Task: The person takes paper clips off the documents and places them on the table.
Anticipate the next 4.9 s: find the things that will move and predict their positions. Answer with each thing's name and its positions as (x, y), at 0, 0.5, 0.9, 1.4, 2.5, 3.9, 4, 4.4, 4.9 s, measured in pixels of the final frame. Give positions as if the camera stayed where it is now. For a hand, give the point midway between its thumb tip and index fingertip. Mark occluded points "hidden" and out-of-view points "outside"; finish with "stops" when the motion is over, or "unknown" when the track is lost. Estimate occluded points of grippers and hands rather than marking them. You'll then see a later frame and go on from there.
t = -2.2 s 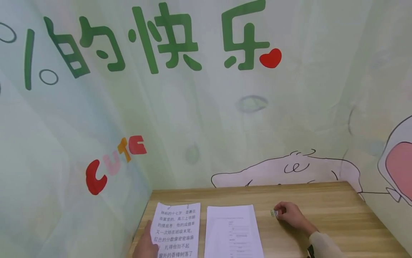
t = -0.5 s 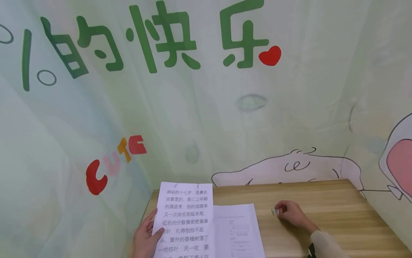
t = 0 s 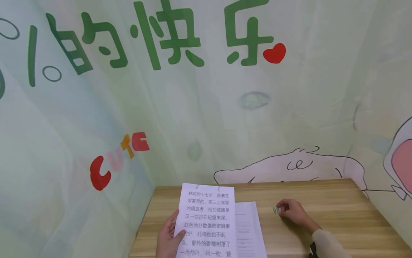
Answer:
stack of pages with large Chinese text: (207, 221) (218, 222) (224, 223) (230, 222) (238, 221) (242, 221) stops
small paper clip: (219, 188) (230, 189) (235, 190) (239, 190) (248, 187) (251, 185) stops
small paper clip: (197, 187) (207, 187) (212, 188) (216, 188) (223, 186) (227, 186) stops
left hand: (175, 219) (187, 221) (192, 222) (195, 223) (203, 221) (208, 222) stops
right hand: (269, 209) (269, 209) (269, 209) (268, 207) (242, 183) stops

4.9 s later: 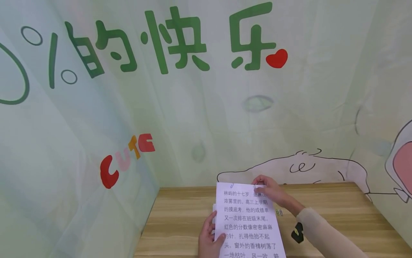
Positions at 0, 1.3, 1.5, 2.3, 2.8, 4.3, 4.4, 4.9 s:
stack of pages with large Chinese text: (248, 221) (248, 224) (248, 224) (243, 224) (242, 224) stops
small paper clip: (256, 186) (262, 182) (264, 182) (273, 186) (278, 189) (284, 206) (283, 207) (284, 210)
small paper clip: (232, 186) (234, 189) (234, 190) (229, 189) (227, 188) (224, 188) stops
left hand: (213, 221) (214, 226) (214, 226) (209, 226) (208, 225) stops
right hand: (245, 186) (252, 182) (254, 181) (262, 186) (267, 190) (276, 205) (276, 206) (275, 209)

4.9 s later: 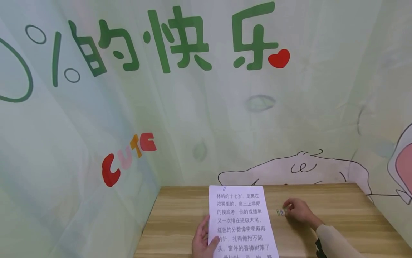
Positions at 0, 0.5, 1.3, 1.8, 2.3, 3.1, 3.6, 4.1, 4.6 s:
stack of pages with large Chinese text: (239, 223) (239, 223) (242, 224) (245, 224) (247, 225) (251, 225) (254, 224) (255, 223) (259, 223)
small paper clip: (224, 188) (224, 188) (227, 188) (230, 189) (232, 191) (235, 191) (238, 190) (239, 187) (242, 188)
left hand: (206, 225) (206, 225) (208, 225) (210, 226) (213, 228) (216, 228) (218, 227) (219, 225) (221, 225)
right hand: (276, 209) (276, 211) (270, 192) (260, 178) (253, 175) (243, 178) (236, 181) (230, 187) (231, 190)

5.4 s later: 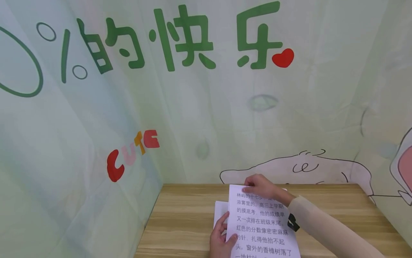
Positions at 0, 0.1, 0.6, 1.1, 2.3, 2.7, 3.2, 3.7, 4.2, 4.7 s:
small paper clip: (245, 188) (246, 188) (250, 182) (250, 180) (262, 179) (269, 179) (274, 181) (279, 183) (285, 185) (286, 185)
right hand: (235, 189) (235, 189) (239, 184) (241, 181) (253, 178) (259, 178) (264, 180) (268, 183) (274, 185) (276, 185)

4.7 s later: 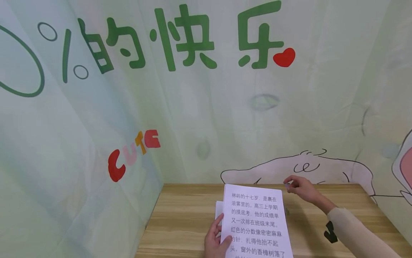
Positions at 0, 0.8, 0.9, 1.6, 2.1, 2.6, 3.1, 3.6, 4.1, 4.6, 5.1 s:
stack of pages with large Chinese text: (255, 223) (254, 223) (254, 223) (251, 223) (251, 223) (251, 223) (250, 223) (250, 223) (250, 224) (233, 227) (210, 226)
small paper clip: (287, 185) (291, 186) (291, 187) (296, 198) (296, 200) (295, 205) (292, 209) stops
left hand: (219, 224) (219, 225) (219, 225) (216, 225) (217, 225) (217, 225) (216, 225) (216, 226) (216, 226) (201, 228) (179, 226)
right hand: (277, 185) (281, 187) (281, 188) (286, 196) (286, 199) (286, 203) (283, 207) stops

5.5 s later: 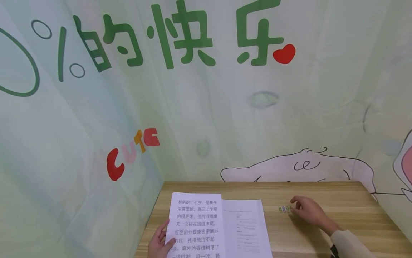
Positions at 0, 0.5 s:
stack of pages with large Chinese text: (195, 226) (183, 227)
left hand: (165, 228) (154, 228)

